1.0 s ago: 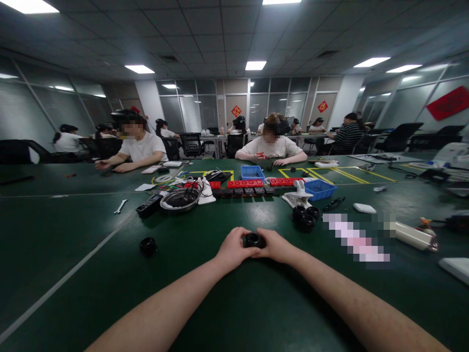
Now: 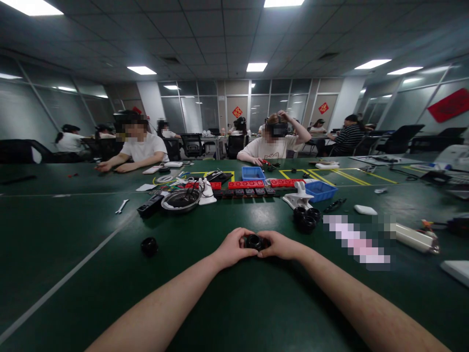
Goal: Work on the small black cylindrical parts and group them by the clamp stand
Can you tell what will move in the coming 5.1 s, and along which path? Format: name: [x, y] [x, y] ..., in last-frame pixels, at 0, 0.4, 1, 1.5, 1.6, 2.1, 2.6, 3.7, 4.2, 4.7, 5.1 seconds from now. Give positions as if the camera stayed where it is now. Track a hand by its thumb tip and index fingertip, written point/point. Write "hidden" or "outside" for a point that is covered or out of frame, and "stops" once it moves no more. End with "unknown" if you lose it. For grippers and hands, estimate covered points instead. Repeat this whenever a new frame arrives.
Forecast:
right hand: [259, 257]/[255, 246] [250, 253]/[256, 242] [258, 255]/[249, 242] [254, 255]/[258, 243] [251, 253]/[258, 242] [257, 258]/[251, 243] [258, 256]/[256, 247] [257, 254]/[252, 243] [250, 249]/[257, 242] [257, 253]/[248, 231] [257, 253]/[252, 245]

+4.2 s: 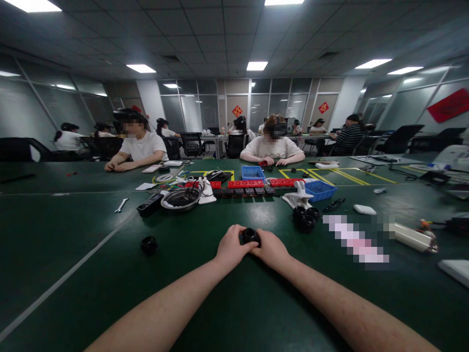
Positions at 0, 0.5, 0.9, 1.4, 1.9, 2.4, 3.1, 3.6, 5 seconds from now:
black cylindrical threaded body: [249, 240] [251, 241] [251, 242] [248, 240] [245, 243] [244, 241] [240, 233] [246, 241] [324, 227]
black cylindrical ring cap: [249, 234] [251, 235] [251, 236] [249, 234] [251, 236] [253, 236] [267, 231] [264, 237] [264, 237]
left hand: [255, 244]/[248, 233] [255, 247]/[253, 233] [255, 249]/[254, 234] [256, 245]/[248, 234] [256, 253]/[250, 236] [253, 250]/[249, 238] [247, 241]/[242, 230] [252, 255]/[241, 242] [264, 277]/[257, 262]
right hand: [250, 248]/[256, 241] [257, 252]/[248, 231] [257, 252]/[252, 244] [249, 249]/[257, 242] [250, 243]/[253, 222] [254, 245]/[249, 229] [265, 240]/[264, 227] [255, 257]/[259, 249] [316, 231]/[324, 235]

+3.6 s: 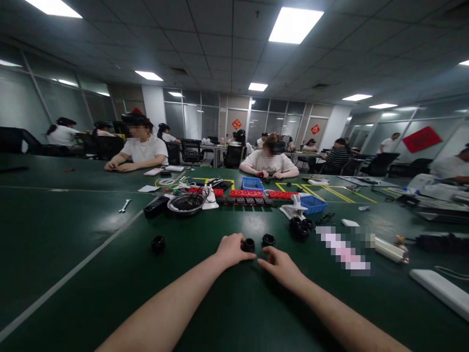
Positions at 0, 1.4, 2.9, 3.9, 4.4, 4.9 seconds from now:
black cylindrical threaded body: [249, 245] [317, 236] stops
black cylindrical ring cap: [268, 241] [268, 241] [325, 225] hidden hidden hidden
black cylindrical connector with cap: [158, 244] [158, 244] [158, 244] [158, 244] [158, 244] [195, 235]
left hand: [257, 256]/[246, 245] [268, 276]/[261, 263] [268, 265]/[260, 262] [265, 253]/[258, 248] unknown
right hand: [261, 258]/[262, 252] [312, 239]/[318, 243] [321, 226]/[324, 218] [280, 240]/[283, 252] [278, 244]/[279, 247] [279, 248]/[278, 249]

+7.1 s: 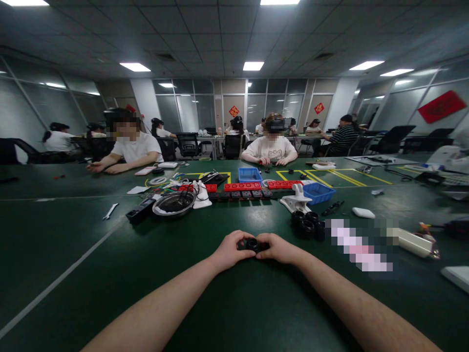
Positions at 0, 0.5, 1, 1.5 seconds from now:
right hand: [258, 257]/[255, 252] [255, 261]/[257, 251] [250, 249]/[256, 247] [255, 255]/[249, 246]

